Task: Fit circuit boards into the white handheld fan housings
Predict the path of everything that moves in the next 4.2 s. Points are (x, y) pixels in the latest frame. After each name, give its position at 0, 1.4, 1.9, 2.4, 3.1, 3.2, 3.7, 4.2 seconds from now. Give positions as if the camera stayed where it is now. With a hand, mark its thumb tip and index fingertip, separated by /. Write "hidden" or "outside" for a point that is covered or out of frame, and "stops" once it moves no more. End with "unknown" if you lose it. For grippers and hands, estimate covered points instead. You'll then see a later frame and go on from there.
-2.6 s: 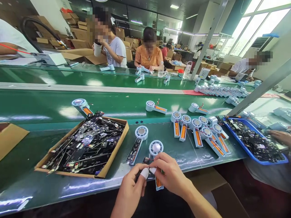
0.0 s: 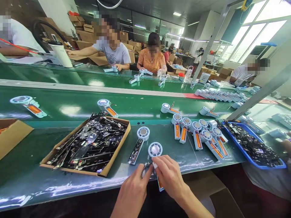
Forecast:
left hand: (137, 178)/(153, 166) (153, 159)/(153, 168) (150, 162)/(152, 167) (150, 163)/(153, 163) (144, 166)/(146, 157) (145, 167)/(147, 157) (145, 166)/(149, 158) (147, 171)/(154, 160)
right hand: (158, 163)/(149, 161) (158, 164)/(150, 156) (158, 160)/(155, 166) (158, 162)/(153, 165) (160, 159)/(153, 162) (159, 159)/(153, 162) (159, 159)/(154, 163) (159, 161)/(155, 167)

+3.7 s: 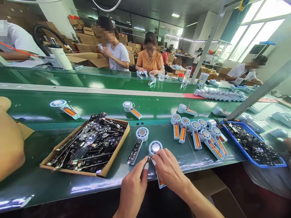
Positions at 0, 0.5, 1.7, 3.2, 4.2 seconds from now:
white handheld fan housing: (157, 162) (157, 161) (157, 161) (155, 167) (151, 166)
black circuit board: (145, 166) hidden hidden (167, 184) (158, 175)
left hand: (144, 166)/(148, 158) (146, 171)/(152, 160) (147, 170)/(154, 160) (155, 159)/(164, 165) (145, 162)/(153, 156)
right hand: (157, 159)/(153, 164) (158, 161)/(154, 167) (159, 160)/(152, 162) (160, 172)/(159, 169) (151, 179)/(162, 187)

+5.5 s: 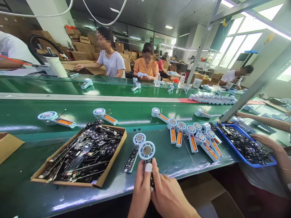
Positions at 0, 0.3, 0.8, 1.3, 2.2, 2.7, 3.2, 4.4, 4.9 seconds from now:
white handheld fan housing: (148, 163) (156, 156) (154, 144) (153, 123) (160, 110) stops
white handheld fan housing with board fitted: (135, 150) (135, 150) (141, 148) (145, 125) (154, 111) stops
black circuit board: (151, 176) (157, 167) (156, 149) (159, 133) (162, 114) stops
white handheld fan housing: (105, 116) (105, 116) (105, 116) (105, 116) (105, 116) (79, 107) (148, 143) (146, 163) (147, 163)
white handheld fan housing: (159, 114) (159, 114) (159, 114) (159, 114) (107, 110) (106, 111) (160, 142) (161, 148) (161, 148)
black circuit board: hidden hidden hidden hidden hidden hidden (93, 126) (133, 170) (133, 175)
left hand: (148, 164)/(146, 159) (157, 162)/(158, 157) (140, 153)/(145, 153) (138, 157)/(142, 148) unknown
right hand: (157, 187)/(150, 160) (158, 177)/(162, 154) (156, 155)/(156, 143) (147, 131)/(152, 125) (106, 122)/(109, 119) (104, 120)/(107, 117) (155, 149)/(155, 149) (148, 163)/(141, 166) (146, 166)/(145, 172)

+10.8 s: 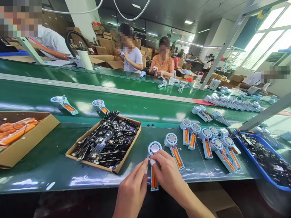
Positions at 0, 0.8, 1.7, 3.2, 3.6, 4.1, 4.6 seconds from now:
white handheld fan housing: (155, 163) (156, 163) (151, 164) (152, 161) (151, 158) (150, 158) (153, 154)
black circuit board: (146, 163) (142, 167) (167, 160) (166, 170) (153, 167) (151, 171) (155, 164)
left hand: (143, 172)/(150, 161) (146, 167)/(153, 160) (151, 162)/(152, 157) (148, 161)/(148, 155) (150, 162)/(145, 153) (147, 159)/(146, 153) (152, 154)/(154, 153)
right hand: (154, 161)/(148, 162) (154, 158)/(148, 161) (163, 163)/(163, 154) (162, 174)/(160, 161) (159, 173)/(155, 155) (153, 186)/(151, 157) (156, 172)/(155, 154)

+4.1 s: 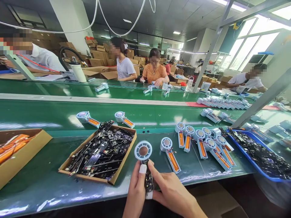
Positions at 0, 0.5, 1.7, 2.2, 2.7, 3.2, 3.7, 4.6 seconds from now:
white handheld fan housing: (145, 164) (148, 160) (156, 154) stops
white handheld fan housing: (170, 153) (170, 153) (171, 152) (169, 162) (170, 168) stops
black circuit board: (148, 178) (152, 170) (140, 159) stops
black circuit board: hidden hidden (141, 158) (163, 178) (156, 171) (151, 172) (152, 175) (150, 170)
left hand: (143, 165)/(143, 160) (148, 160)/(151, 159) (130, 150)/(132, 149) (169, 173)/(165, 167) (164, 167)/(161, 166) (163, 168)/(163, 171) (161, 169)/(162, 167) (159, 169)/(157, 169)
right hand: (150, 193)/(147, 163) (152, 177)/(151, 160) (172, 148)/(171, 152) (174, 160)/(169, 161) (174, 168)/(170, 162) (176, 172)/(169, 167) (170, 168)/(164, 168) (170, 170)/(161, 171)

